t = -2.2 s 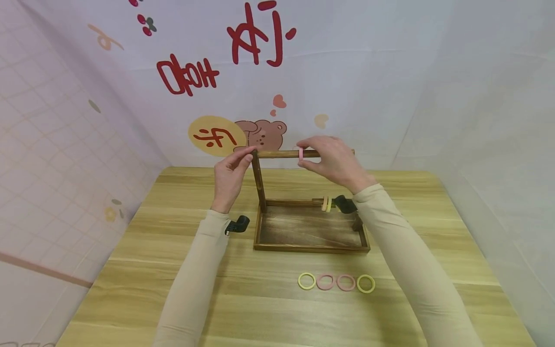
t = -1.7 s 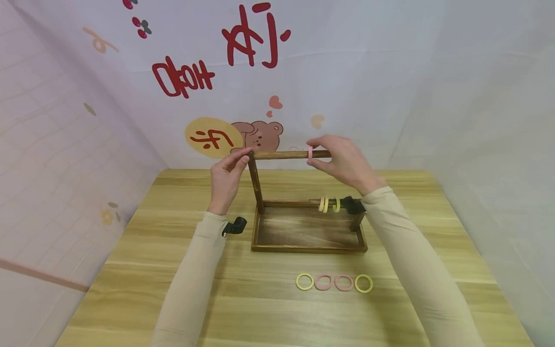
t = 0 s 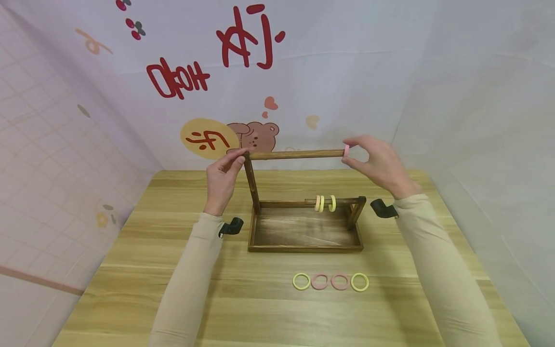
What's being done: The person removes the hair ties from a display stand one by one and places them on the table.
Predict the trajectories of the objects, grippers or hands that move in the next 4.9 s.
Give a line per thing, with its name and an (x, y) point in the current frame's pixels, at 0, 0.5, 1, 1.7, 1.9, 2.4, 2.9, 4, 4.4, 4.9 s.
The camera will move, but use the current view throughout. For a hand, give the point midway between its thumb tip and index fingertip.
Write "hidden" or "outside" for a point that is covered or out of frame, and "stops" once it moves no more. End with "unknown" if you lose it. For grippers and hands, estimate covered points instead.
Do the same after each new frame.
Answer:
pink hair tie: (346, 152) (357, 158) (367, 169) (381, 193) (384, 201) (386, 220) (385, 238) (381, 269) (379, 277) (380, 280)
right hand: (345, 151) (357, 156) (367, 169) (382, 195) (384, 202) (387, 222) (386, 240) (380, 269) (377, 277) (375, 282)

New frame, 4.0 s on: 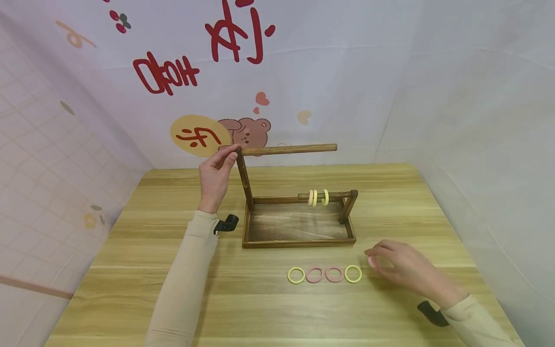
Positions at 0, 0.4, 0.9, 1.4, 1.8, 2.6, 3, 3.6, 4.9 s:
pink hair tie: (373, 260) (371, 268) (372, 271) stops
right hand: (372, 260) (369, 268) (367, 273) (367, 274) (366, 274) (361, 243) (360, 222) (361, 194) (356, 190)

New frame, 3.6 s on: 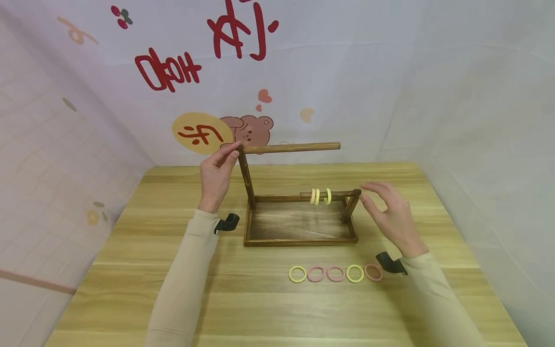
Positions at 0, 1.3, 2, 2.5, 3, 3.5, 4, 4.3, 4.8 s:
left hand: (238, 147) (249, 174) (289, 196) (301, 197) (307, 195) (312, 195) stops

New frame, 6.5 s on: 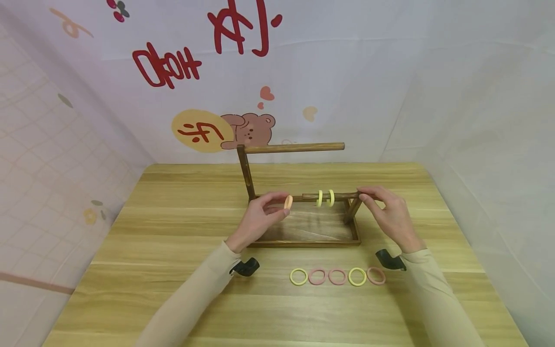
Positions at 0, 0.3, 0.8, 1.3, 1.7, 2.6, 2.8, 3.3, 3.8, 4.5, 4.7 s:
peach hair tie: (289, 202) (288, 207) (288, 218) (284, 227) (281, 235) (279, 262) (278, 266) (277, 274) stops
left hand: (290, 204) (289, 209) (290, 220) (286, 229) (284, 238) (280, 264) (281, 269) (281, 277) (281, 276) (284, 270) (284, 262)

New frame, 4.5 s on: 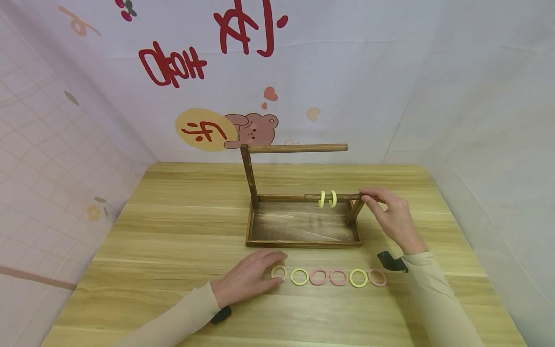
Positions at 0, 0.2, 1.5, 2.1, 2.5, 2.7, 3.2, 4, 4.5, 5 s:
left hand: (285, 270) (285, 262) (298, 222) (306, 202) (309, 196) (311, 193) (314, 194) (323, 197) stops

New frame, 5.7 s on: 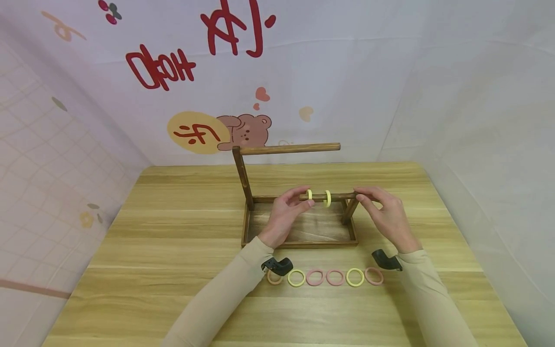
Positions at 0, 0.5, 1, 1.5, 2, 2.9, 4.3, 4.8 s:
yellow hair tie: (310, 196) (304, 195) (298, 196) (290, 199) (283, 206) (271, 219) (259, 254) (256, 261)
left hand: (313, 196) (307, 195) (302, 196) (293, 200) (286, 206) (275, 220) (264, 259) (262, 265)

